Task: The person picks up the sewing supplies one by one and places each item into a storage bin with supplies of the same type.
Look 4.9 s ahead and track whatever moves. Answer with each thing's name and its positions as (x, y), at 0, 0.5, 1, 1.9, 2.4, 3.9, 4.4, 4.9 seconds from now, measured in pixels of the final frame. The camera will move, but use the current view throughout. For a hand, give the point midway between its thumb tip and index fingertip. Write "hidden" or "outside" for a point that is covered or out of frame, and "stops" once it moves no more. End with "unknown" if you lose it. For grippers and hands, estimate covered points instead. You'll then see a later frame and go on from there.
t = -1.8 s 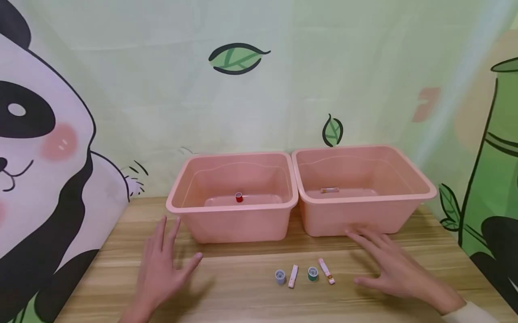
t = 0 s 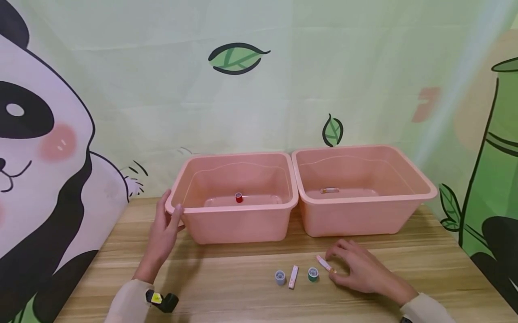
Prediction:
pale pink clip with yellow decoration: (325, 265) (325, 261) (324, 260) (329, 256) (331, 252) (339, 232) (344, 208) (346, 184)
right hand: (319, 259) (320, 257) (320, 255) (325, 250) (328, 246) (337, 226) (340, 206) (343, 183)

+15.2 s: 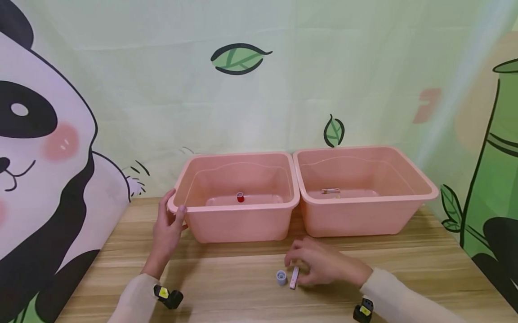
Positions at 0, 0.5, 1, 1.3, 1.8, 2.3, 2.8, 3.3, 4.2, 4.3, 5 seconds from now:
pale pink patterned clip: (294, 277) (294, 276) (293, 277) (293, 277) (293, 275) (294, 270) (295, 263) (295, 259) (300, 245) (301, 244) (305, 231)
right hand: (287, 266) (288, 268) (290, 269) (290, 269) (290, 266) (290, 262) (292, 256) (292, 252) (296, 240) (296, 238) (301, 226)

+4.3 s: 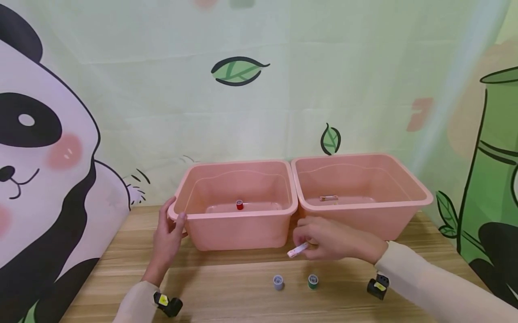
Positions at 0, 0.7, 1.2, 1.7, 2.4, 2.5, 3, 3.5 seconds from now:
pale pink patterned clip: (299, 249) (303, 236) (305, 225) (306, 218) (310, 200) (311, 197) (317, 181) (322, 172)
right hand: (295, 244) (299, 232) (301, 222) (301, 216) (307, 200) (307, 199) (311, 183) (316, 175)

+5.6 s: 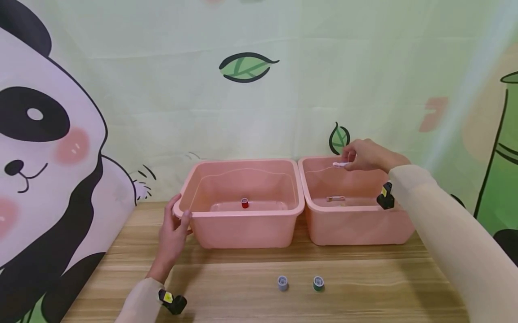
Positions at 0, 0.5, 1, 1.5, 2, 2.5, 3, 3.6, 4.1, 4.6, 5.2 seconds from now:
pale pink patterned clip: (342, 164) (336, 201) stops
right hand: (334, 167) (330, 161) (330, 162) (330, 162) (330, 163) (330, 165) (331, 170) (333, 175) (329, 180) (332, 190) (335, 198)

